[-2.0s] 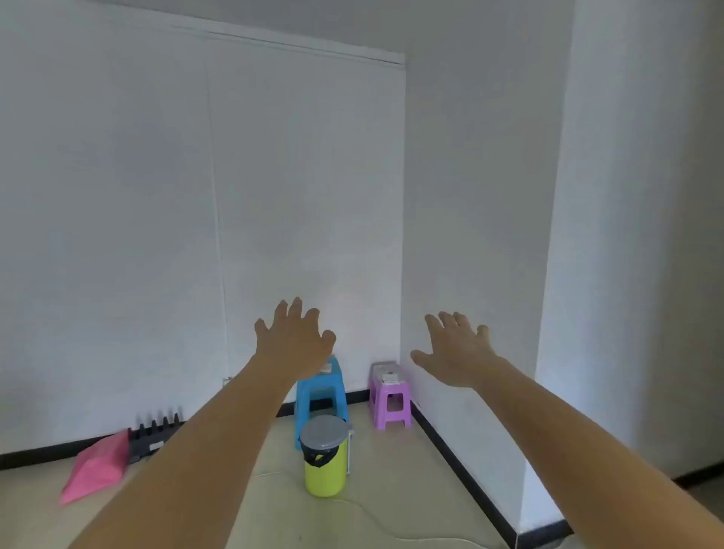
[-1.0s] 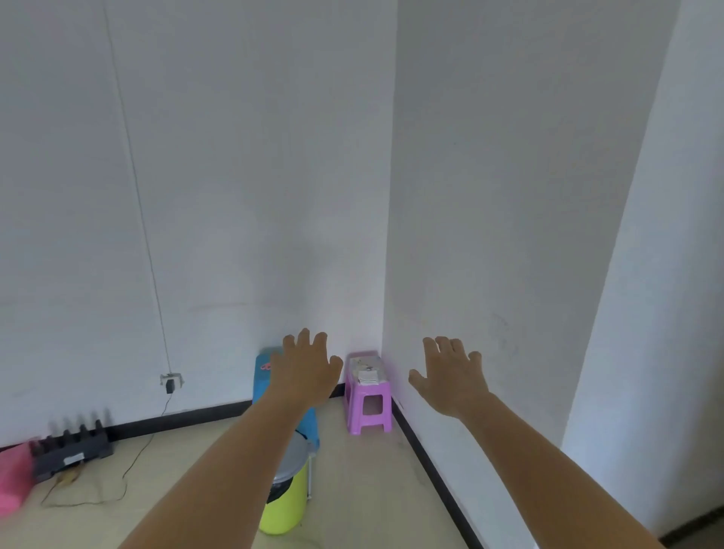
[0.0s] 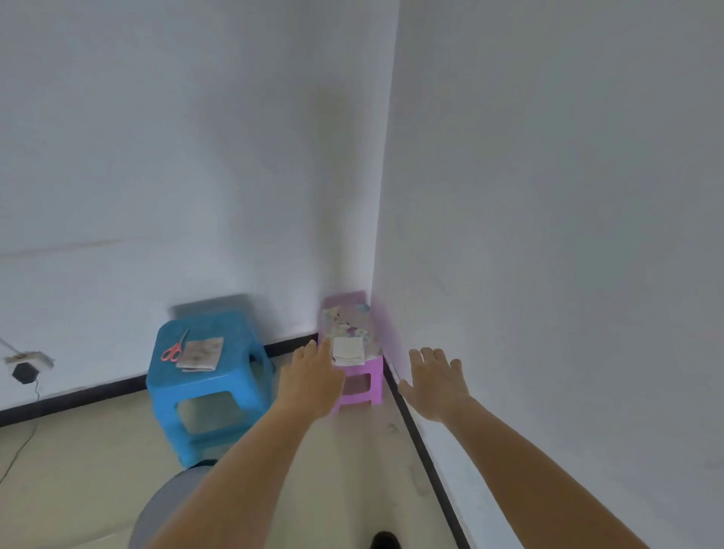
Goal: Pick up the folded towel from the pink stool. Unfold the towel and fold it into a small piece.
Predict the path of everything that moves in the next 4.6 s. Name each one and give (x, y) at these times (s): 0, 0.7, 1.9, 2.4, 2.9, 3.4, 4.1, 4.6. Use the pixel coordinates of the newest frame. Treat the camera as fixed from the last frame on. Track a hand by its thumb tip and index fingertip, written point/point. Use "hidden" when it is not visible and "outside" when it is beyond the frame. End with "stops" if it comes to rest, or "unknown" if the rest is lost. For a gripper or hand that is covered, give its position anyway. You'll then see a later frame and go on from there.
small white towel: (348, 351) (348, 351) (367, 315) (436, 355) outside hidden hidden hidden
left hand: (334, 365)/(328, 335) (334, 325)/(331, 323) (358, 311)/(362, 319) (430, 336)/(437, 346) outside unknown
right hand: (404, 375)/(412, 353) (376, 329)/(385, 329) (371, 309)/(369, 304) (447, 360)/(445, 356) outside unknown

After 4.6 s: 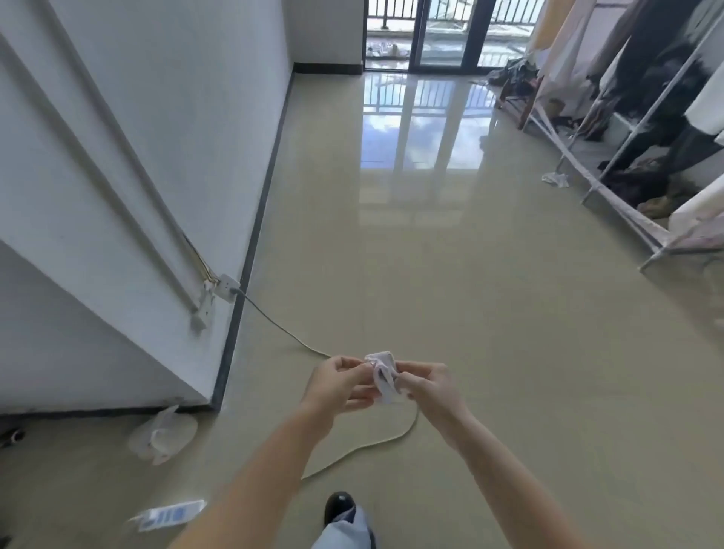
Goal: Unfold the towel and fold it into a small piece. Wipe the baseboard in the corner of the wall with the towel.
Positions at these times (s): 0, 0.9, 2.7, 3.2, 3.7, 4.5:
small white towel: (384, 376) (288, 220) (220, 408) (225, 412) (230, 382) (228, 378)
left hand: (374, 367)/(369, 368) (282, 215)/(278, 225) (207, 378)/(209, 355) stops
right hand: (400, 386)/(378, 382) (292, 223)/(287, 229) (221, 403)/(222, 405) (226, 407)/(226, 410) (229, 381)/(227, 382) (226, 380)/(224, 379)

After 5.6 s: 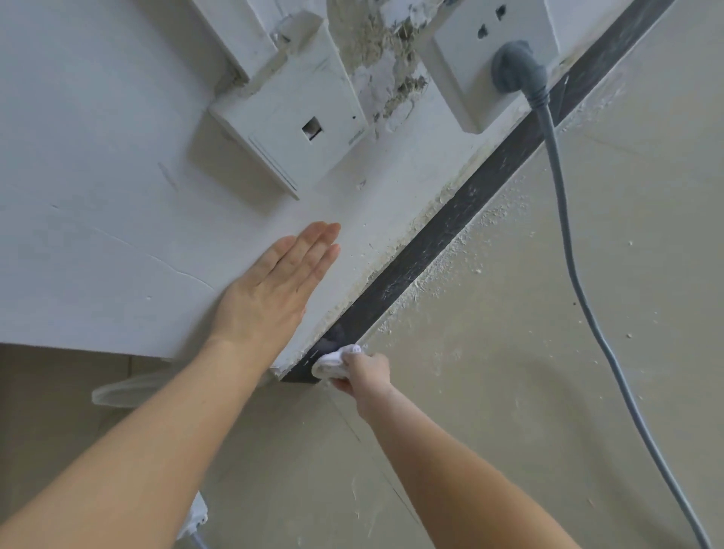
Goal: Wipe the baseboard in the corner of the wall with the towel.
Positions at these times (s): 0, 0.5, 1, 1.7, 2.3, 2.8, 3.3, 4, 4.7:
small white towel: (334, 362) (437, 267) (355, 305) (373, 324) (420, 281) (473, 230) (447, 237) (457, 236) (653, 99)
left hand: (310, 298)/(342, 246) (315, 301)/(341, 246) (313, 300)/(340, 243) (367, 257)/(401, 206) (360, 253)/(394, 202) (367, 251)/(400, 202) (367, 254)/(400, 206) (376, 254)/(400, 208) (514, 209)/(527, 188)
right hand: (344, 358)/(344, 358) (438, 277)/(431, 273) (369, 306)/(355, 308) (380, 317)/(383, 314) (437, 273)/(421, 283) (479, 234)/(465, 233) (456, 236)/(454, 232) (468, 227)/(468, 233) (641, 79)/(653, 83)

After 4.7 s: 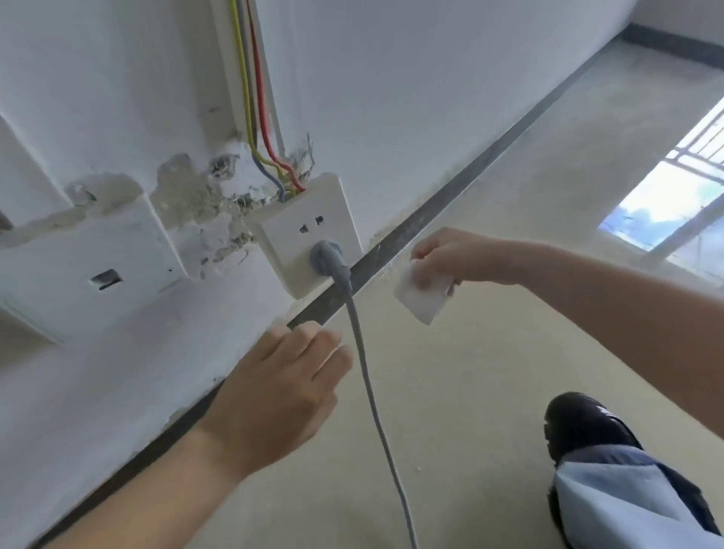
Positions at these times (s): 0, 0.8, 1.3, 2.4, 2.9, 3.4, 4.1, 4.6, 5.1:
small white towel: (422, 294) (347, 359) (300, 373) (287, 359) (345, 317) (345, 304) (343, 287) (355, 315) (359, 276)
left hand: (326, 369)/(338, 349) (354, 317)/(349, 275) (299, 347)/(310, 296) (291, 341)/(293, 288) (327, 327)/(298, 285) (326, 327)/(299, 284) (320, 329)/(309, 289) (334, 267)/(363, 223) unknown
right hand: (415, 279)/(422, 283) (344, 347)/(350, 346) (304, 371)/(313, 369) (295, 358)/(280, 362) (354, 316)/(340, 316) (351, 304)/(340, 303) (350, 289)/(343, 286) (363, 313)/(352, 317) (368, 273)/(360, 273)

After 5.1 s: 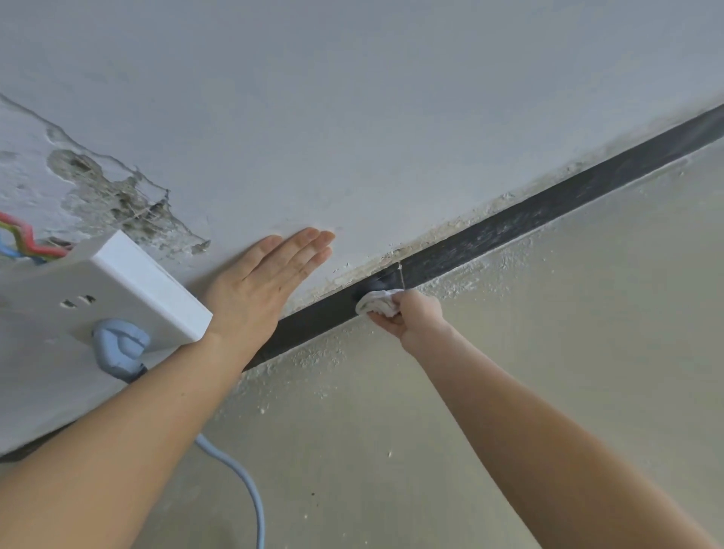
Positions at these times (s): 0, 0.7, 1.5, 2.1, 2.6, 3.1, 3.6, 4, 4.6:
small white towel: (379, 302) (402, 292) (450, 286) (314, 346) (423, 310) (442, 300) (413, 300) (493, 263) (469, 265)
right hand: (388, 303)/(386, 296) (412, 294)/(401, 291) (457, 289)/(443, 282) (323, 344)/(322, 337) (434, 314)/(429, 309) (459, 293)/(444, 297) (425, 298)/(421, 293) (510, 256)/(510, 252) (479, 270)/(469, 262)

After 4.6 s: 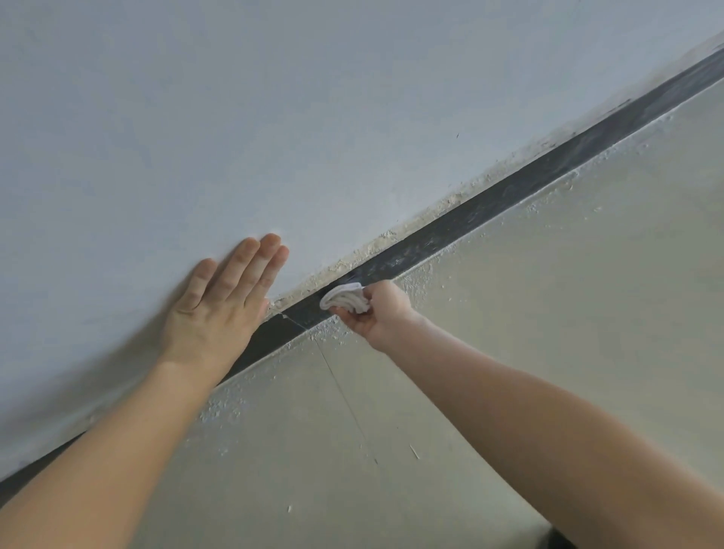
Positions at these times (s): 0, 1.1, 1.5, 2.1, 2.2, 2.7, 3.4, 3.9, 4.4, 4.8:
small white towel: (345, 298) (369, 293) (327, 304) (389, 295) (370, 297) (451, 240) (422, 259) (465, 243) (478, 214) (440, 256)
left hand: (267, 289)/(279, 247) (263, 286)/(280, 246) (261, 288)/(280, 246) (311, 288)/(351, 247) (345, 268)/(394, 232) (355, 235)/(402, 190) stops
right hand: (356, 300)/(343, 296) (375, 295)/(367, 289) (343, 306)/(326, 307) (399, 292)/(384, 294) (381, 297)/(364, 294) (463, 240)/(456, 234) (441, 248)/(436, 245) (484, 239)/(480, 244) (488, 214)/(486, 210) (453, 250)/(443, 255)

